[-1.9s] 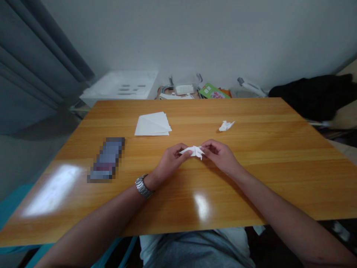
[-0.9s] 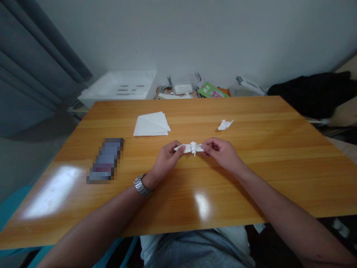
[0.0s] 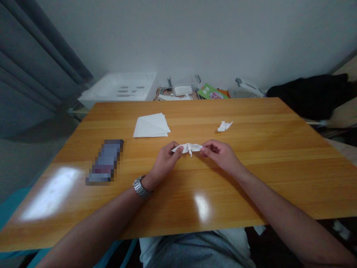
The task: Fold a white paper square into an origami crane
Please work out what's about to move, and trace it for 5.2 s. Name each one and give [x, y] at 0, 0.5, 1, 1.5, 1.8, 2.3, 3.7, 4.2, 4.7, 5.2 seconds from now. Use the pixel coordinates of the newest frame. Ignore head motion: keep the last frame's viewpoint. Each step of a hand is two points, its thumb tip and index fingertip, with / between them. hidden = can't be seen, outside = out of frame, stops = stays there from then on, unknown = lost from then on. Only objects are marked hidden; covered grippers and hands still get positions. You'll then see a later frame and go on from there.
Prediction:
white origami crane with spread wings: [189, 148] [199, 140] [213, 130] [220, 126] [218, 130] stops
left hand: [185, 147]/[181, 155] [181, 145]/[182, 147] [182, 150]/[183, 151] [182, 150]/[183, 151] [182, 151]/[183, 152] [182, 151]/[183, 152] [183, 152]/[184, 153] [176, 142]/[179, 141] [159, 135]/[160, 127] [157, 132]/[157, 128]
right hand: [200, 150]/[201, 151] [210, 139]/[210, 143] [224, 130]/[223, 134] [228, 129]/[229, 132] [227, 129]/[227, 133] [229, 129]/[228, 134] [198, 154]/[201, 157] stops

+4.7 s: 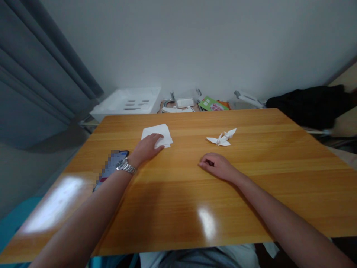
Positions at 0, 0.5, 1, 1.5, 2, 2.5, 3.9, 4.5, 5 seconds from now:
white paper square: [157, 135] [157, 134] [156, 134] [157, 130] [186, 158] [191, 162] stops
left hand: [163, 146]/[164, 138] [161, 143]/[161, 139] [160, 141]/[160, 141] [154, 140]/[159, 130] [178, 173]/[190, 164] [192, 179]/[196, 171] [189, 164]/[188, 150] [187, 164]/[184, 149] [184, 163]/[181, 148]
right hand: [200, 164]/[202, 167] [200, 164]/[203, 167] [200, 164]/[202, 167] [200, 164]/[202, 166] [206, 153]/[206, 159] [199, 162]/[195, 151] [192, 166]/[191, 150] unknown

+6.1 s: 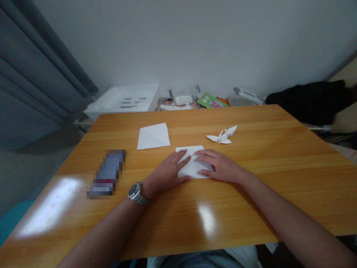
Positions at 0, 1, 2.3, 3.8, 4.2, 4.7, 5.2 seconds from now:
left hand: [190, 180]/[191, 158] [189, 174]/[190, 165] [188, 163]/[188, 154] [187, 165]/[187, 157] [188, 165]/[188, 157] [187, 164]/[188, 158] [187, 160]/[188, 149]
right hand: [200, 173]/[195, 162] [200, 176]/[196, 166] [201, 162]/[197, 159] [199, 165]/[197, 157] [198, 165]/[197, 157] [200, 165]/[200, 162] [202, 158]/[200, 155]

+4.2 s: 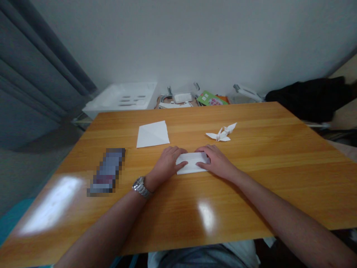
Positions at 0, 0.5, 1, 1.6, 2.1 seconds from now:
left hand: [187, 162]/[187, 155] [186, 162]/[187, 156] [186, 157]/[187, 147] [185, 156]/[186, 150] [185, 156]/[187, 152]
right hand: [197, 163]/[196, 154] [199, 162]/[199, 160] [201, 155]/[199, 152] stops

